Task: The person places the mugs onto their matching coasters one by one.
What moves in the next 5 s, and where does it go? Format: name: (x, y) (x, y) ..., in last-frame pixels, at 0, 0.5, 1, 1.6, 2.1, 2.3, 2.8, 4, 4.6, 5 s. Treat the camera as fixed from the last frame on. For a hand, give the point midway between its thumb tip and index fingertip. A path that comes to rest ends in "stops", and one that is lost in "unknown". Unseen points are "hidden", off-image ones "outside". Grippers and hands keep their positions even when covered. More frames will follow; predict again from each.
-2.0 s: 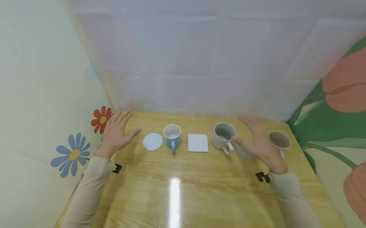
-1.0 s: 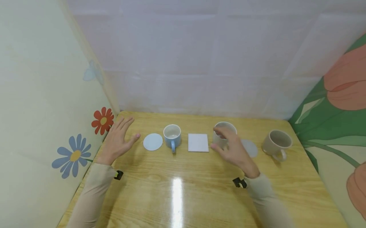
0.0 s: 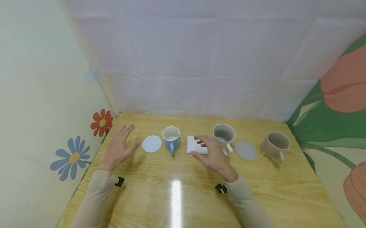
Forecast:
right hand: (195, 146) (193, 146) (190, 148) (185, 149) (181, 152) (179, 152) (176, 152) (172, 153) stops

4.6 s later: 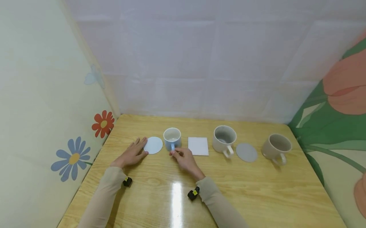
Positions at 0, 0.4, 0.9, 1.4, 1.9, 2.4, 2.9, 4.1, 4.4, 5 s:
small blue mug: (172, 139) (172, 138) (170, 137) (168, 135) (167, 133) (163, 131) (162, 131) (155, 132) (154, 132) (152, 134)
right hand: (173, 154) (173, 154) (171, 152) (170, 150) (168, 148) (165, 147) (163, 146) (158, 147) (157, 146) (155, 149)

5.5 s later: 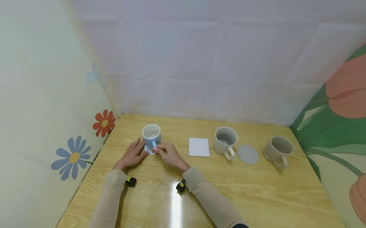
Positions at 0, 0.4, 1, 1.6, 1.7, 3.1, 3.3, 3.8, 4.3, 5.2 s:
left hand: (150, 145) (149, 146) (149, 145) (149, 145) (149, 145) (149, 147) (148, 147) (145, 150) (141, 146) (143, 141)
right hand: (155, 151) (155, 153) (155, 154) (154, 154) (154, 154) (156, 155) (156, 154) (159, 153) (163, 151) (176, 148)

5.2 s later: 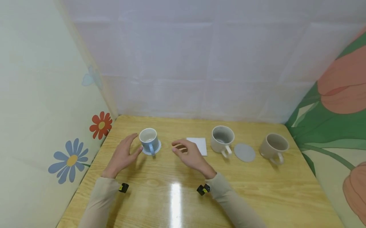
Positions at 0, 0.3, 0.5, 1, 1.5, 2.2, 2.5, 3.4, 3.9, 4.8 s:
left hand: (141, 142) (143, 141) (145, 139) (148, 138) (154, 137) (162, 135) (166, 133) (177, 135) (182, 136) (187, 139)
right hand: (174, 148) (178, 146) (181, 146) (187, 145) (193, 144) (203, 144) (209, 144) (222, 143) (227, 143) (232, 147)

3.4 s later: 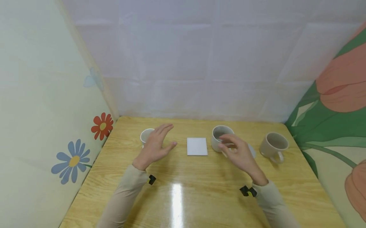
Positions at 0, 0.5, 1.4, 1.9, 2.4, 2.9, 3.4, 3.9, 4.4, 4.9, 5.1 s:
left hand: (177, 134) (182, 136) (188, 138) (189, 140) (190, 141) (191, 142) (194, 144) (194, 146) stops
right hand: (223, 142) (228, 142) (233, 147) (233, 149) (233, 150) (233, 151) (232, 154) (232, 154) stops

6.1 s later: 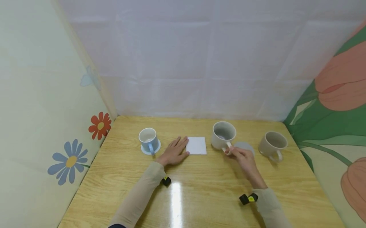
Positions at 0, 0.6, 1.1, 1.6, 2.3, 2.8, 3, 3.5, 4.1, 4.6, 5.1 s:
large white mug: (223, 136) (224, 133) (222, 131) (219, 129) (216, 129) (214, 128) (213, 128) (211, 128) (209, 128) (207, 128) (206, 128)
right hand: (231, 150) (233, 149) (231, 148) (228, 146) (226, 146) (225, 145) (224, 145) (222, 144) (219, 143) (218, 143) (216, 143)

